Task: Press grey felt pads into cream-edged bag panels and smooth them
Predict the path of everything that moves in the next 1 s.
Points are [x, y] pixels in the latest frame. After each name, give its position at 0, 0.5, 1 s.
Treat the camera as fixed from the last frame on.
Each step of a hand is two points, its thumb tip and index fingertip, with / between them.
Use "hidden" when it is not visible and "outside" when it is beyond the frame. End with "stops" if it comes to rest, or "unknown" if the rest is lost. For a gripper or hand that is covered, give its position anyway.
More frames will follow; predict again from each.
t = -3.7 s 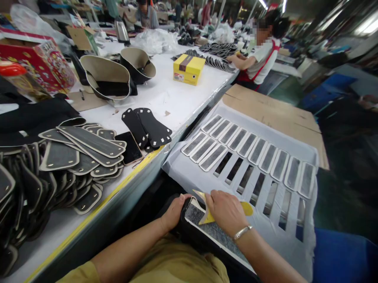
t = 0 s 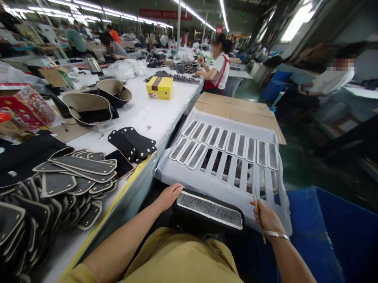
left hand: [182, 189]/[186, 190] [179, 194]/[183, 187] [201, 220]/[201, 192]

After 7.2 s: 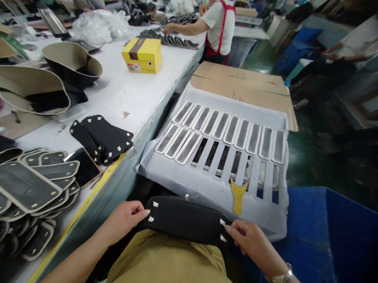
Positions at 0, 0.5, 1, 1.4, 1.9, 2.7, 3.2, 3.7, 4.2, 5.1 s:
black bag with grey felt base: [184, 231] [185, 228] [192, 231] [186, 241] [185, 234] [184, 239] [185, 235] [185, 233] [185, 240] [172, 228]
black base panel with metal tabs: [186, 220] [184, 221] [193, 225] [187, 227] [188, 224] [186, 227] [188, 226] [186, 224] [189, 227] [177, 217]
left hand: [150, 210]/[139, 220] [152, 214]/[140, 223] [175, 222]/[165, 214] [216, 247]/[217, 236] [214, 244]/[217, 237] [216, 248]/[224, 236] [214, 246]/[223, 236] [217, 247]/[222, 232] [201, 254]/[214, 229] [144, 210]/[139, 216]
right hand: [223, 223]/[233, 238] [227, 226]/[232, 239] [227, 226]/[237, 241] [240, 231]/[240, 244] [233, 234]/[234, 246] [230, 233]/[236, 243] [235, 232]/[234, 236] [226, 223]/[231, 228] [215, 256]/[222, 216] [175, 230]/[179, 199]

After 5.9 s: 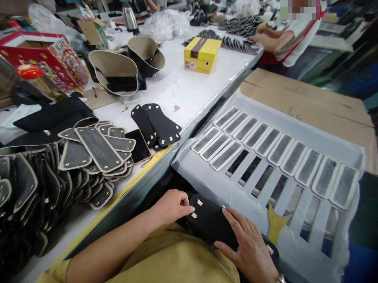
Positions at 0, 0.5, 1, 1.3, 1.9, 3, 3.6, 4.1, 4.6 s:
black bag with grey felt base: [221, 236] [220, 239] [220, 237] [221, 237] [222, 242] [238, 256] [225, 260] [228, 274] [225, 261]
black base panel with metal tabs: [228, 228] [226, 230] [228, 230] [229, 229] [227, 229] [242, 243] [230, 237] [236, 246] [230, 237]
left hand: [194, 209]/[186, 212] [192, 212]/[184, 209] [191, 213]/[201, 210] [201, 230]/[208, 217] [199, 231]/[207, 220] [208, 237]/[217, 220] [200, 206]/[199, 199] [222, 262]/[233, 251] [227, 224]/[227, 211]
right hand: [219, 239]/[223, 211] [218, 242]/[222, 211] [210, 241]/[210, 215] [214, 240]/[214, 217] [236, 252]/[230, 235] outside/[275, 257] [282, 262]/[271, 246] outside/[234, 261] [243, 239]/[245, 227]

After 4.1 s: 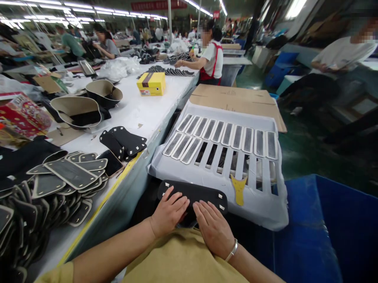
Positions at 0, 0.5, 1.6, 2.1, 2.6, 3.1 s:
black bag with grey felt base: [190, 217] [189, 211] [186, 198] [189, 206] [184, 213] [193, 218]
left hand: [186, 212]/[192, 202] [185, 187]/[186, 180] [184, 188]/[189, 183] [171, 185]/[177, 182] [174, 195]/[173, 174] [195, 190]/[191, 188]
right hand: [201, 219]/[192, 206] [197, 192]/[200, 186] [192, 189]/[189, 183] [207, 191]/[207, 191] [193, 201]/[197, 185] [201, 192]/[206, 187]

